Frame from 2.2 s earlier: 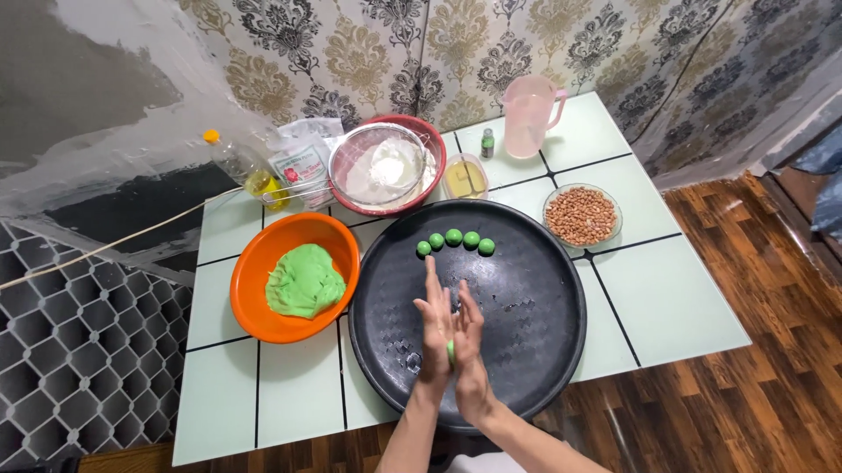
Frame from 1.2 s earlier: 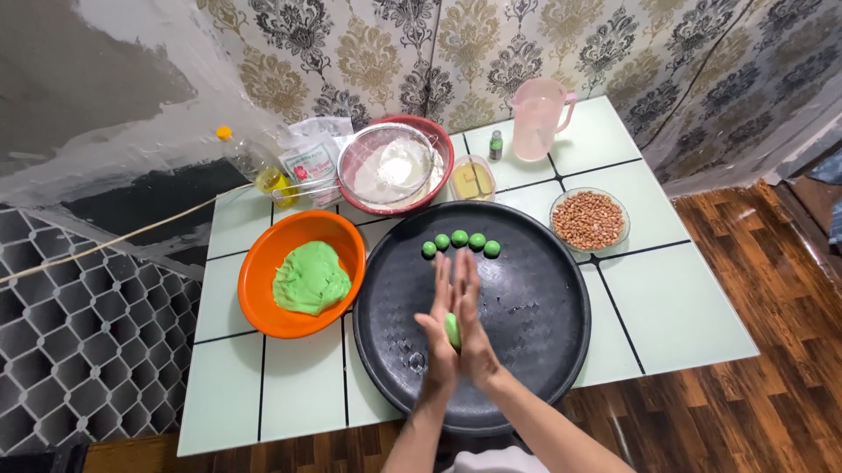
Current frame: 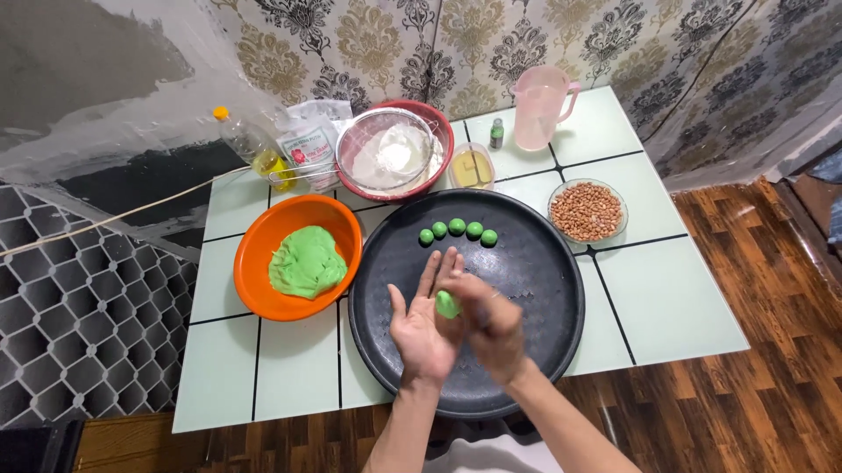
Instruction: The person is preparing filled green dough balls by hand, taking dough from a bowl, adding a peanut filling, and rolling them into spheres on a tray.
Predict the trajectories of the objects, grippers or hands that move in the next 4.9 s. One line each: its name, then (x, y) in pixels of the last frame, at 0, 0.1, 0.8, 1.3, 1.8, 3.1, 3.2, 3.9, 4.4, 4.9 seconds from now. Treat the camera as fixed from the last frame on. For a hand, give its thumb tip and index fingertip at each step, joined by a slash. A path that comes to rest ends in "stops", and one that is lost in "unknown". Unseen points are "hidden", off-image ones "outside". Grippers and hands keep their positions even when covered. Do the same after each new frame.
small piece of green dough: (446, 305) (435, 307) (482, 293) (473, 318) (448, 307) hidden hidden (442, 302) (437, 278) (414, 264)
left hand: (389, 285)/(438, 252) (386, 277)/(433, 248) (485, 310)/(475, 286) (450, 306)/(462, 252) (404, 293)/(438, 240) (408, 302)/(419, 255) (415, 306)/(431, 256) (418, 288)/(430, 223) (438, 285)/(441, 241) (377, 250)/(418, 249)
right hand: (460, 309)/(440, 284) (443, 335)/(424, 318) (480, 232)/(455, 233) (496, 261)/(500, 210) (477, 258)/(480, 200) (438, 268)/(443, 222) (441, 256)/(454, 200) (460, 238)/(476, 200) (496, 184)/(521, 160) (457, 235)/(456, 221)

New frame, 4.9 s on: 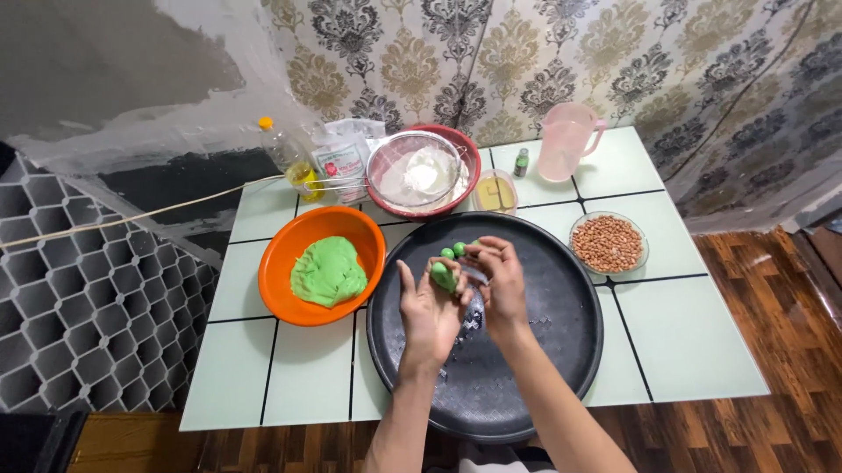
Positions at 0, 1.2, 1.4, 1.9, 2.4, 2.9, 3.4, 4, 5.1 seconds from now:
small piece of green dough: (443, 277) hidden hidden (453, 332) (411, 292) (458, 302) (468, 278) (470, 325) (463, 334)
left hand: (409, 260)/(448, 263) (405, 291)/(416, 261) (434, 371)/(438, 294) (450, 323)/(464, 303) (394, 272)/(401, 281) (354, 293)/(415, 248) (403, 301)/(459, 263) (436, 278)/(428, 247) (444, 305)/(443, 241)
right hand: (485, 253)/(484, 239) (442, 319)/(441, 281) (424, 329)/(429, 288) (503, 285)/(509, 262) (471, 297)/(468, 282) (469, 319)/(469, 267) (459, 308)/(477, 254) (469, 292)/(500, 254) (535, 272)/(558, 225)

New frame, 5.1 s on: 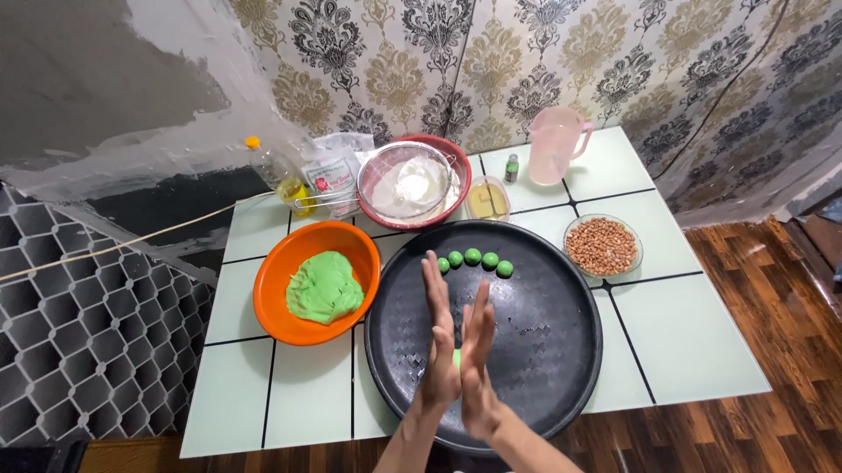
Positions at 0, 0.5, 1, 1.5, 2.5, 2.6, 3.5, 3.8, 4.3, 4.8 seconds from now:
small piece of green dough: (458, 359) (455, 320) (458, 318) (432, 331) (495, 326) (489, 323) (466, 330) (470, 327) (483, 346) (462, 363)
left hand: (437, 331)/(434, 263) (461, 314)/(467, 293) (449, 307)/(459, 289) (406, 301)/(435, 337) (381, 318)/(440, 284) (381, 320)/(439, 287) (434, 317)/(454, 297) (438, 317)/(457, 299) (454, 322)/(469, 307) (443, 321)/(456, 292)
right hand: (527, 293)/(547, 242) (533, 256)/(541, 238) (496, 293)/(518, 275) (505, 299)/(518, 283) (492, 330)/(493, 290) (489, 325)/(493, 292) (472, 322)/(486, 293) (465, 335)/(487, 294) (476, 331)/(486, 292) (484, 315)/(487, 280)

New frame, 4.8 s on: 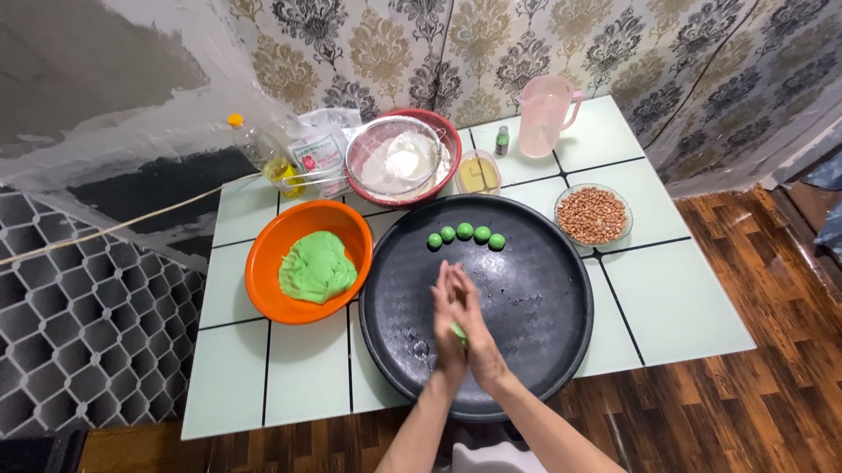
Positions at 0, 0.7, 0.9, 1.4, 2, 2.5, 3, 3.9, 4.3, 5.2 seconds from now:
small piece of green dough: (458, 332) (473, 314) (471, 319) (456, 317) (466, 316) (474, 315) (462, 291) (459, 292) (455, 311) (463, 306)
left hand: (438, 291)/(450, 263) (471, 317)/(475, 282) (473, 317)/(482, 294) (456, 303)/(452, 272) (459, 297)/(474, 266) (481, 301)/(481, 279) (466, 284)/(457, 261) (461, 283)/(470, 270) (438, 293)/(464, 285) (446, 298)/(450, 298)
right hand: (479, 284)/(481, 250) (497, 268)/(513, 227) (515, 246)/(507, 231) (487, 261)/(473, 252) (472, 276)/(469, 228) (506, 253)/(494, 243) (468, 299)/(476, 279) (472, 295)/(469, 277) (458, 311)/(463, 287) (460, 310)/(471, 275)

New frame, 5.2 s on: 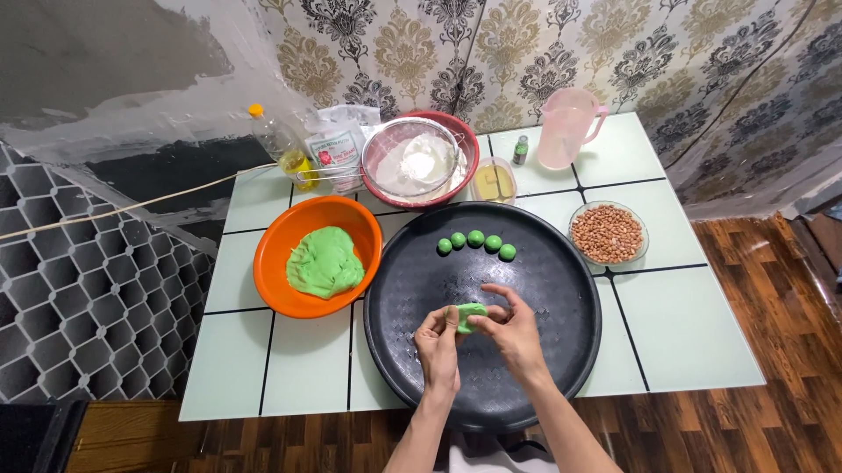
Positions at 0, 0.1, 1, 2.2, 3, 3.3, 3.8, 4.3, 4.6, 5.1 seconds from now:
small piece of green dough: (470, 317) (473, 316) (471, 313) (479, 323) (475, 330) (456, 326) (460, 344) (464, 349) (446, 335) (455, 331)
left hand: (453, 307)/(457, 307) (457, 310)/(459, 302) (460, 306)/(450, 296) (484, 325)/(474, 300) (462, 313)/(461, 308) (412, 306)/(458, 291) (397, 311)/(448, 280) (408, 313)/(462, 277) (373, 309)/(425, 262) (385, 299)/(435, 259)
right hand: (467, 321)/(481, 286) (474, 320)/(481, 285) (478, 315)/(489, 282) (488, 326)/(486, 307) (484, 339)/(481, 308) (472, 360)/(448, 330) (482, 312)/(485, 286) (461, 284)/(457, 261) (452, 315)/(451, 289) (454, 328)/(451, 304)

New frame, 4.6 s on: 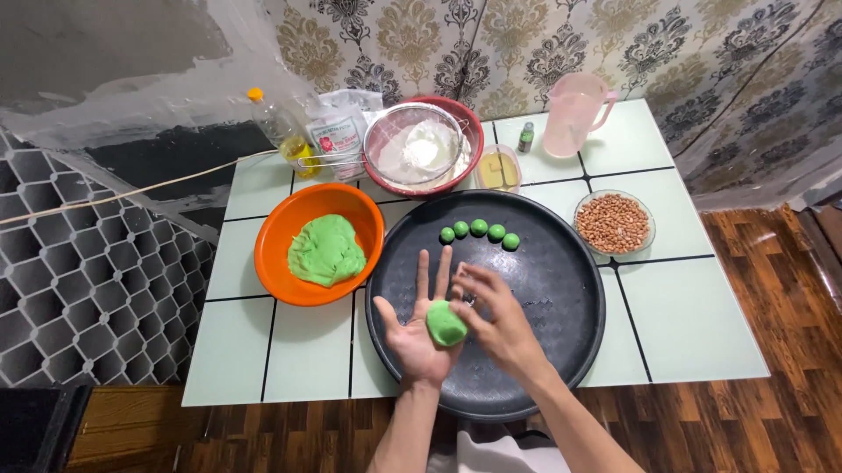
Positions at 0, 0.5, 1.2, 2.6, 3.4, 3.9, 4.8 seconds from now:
small piece of green dough: (446, 323) (455, 319) (462, 360) (460, 293) (466, 351) (458, 339) (444, 320)
left hand: (372, 297)/(425, 250) (384, 286)/(436, 246) (407, 290)/(462, 255) (398, 280)/(443, 257) (407, 280)/(469, 250) (392, 286)/(453, 256) (392, 274)/(441, 239)
right hand: (453, 304)/(451, 277) (454, 316)/(452, 292) (432, 269)/(448, 226) (462, 310)/(453, 282) (458, 257)/(456, 228) (431, 293)/(425, 257) (446, 319)/(451, 313)

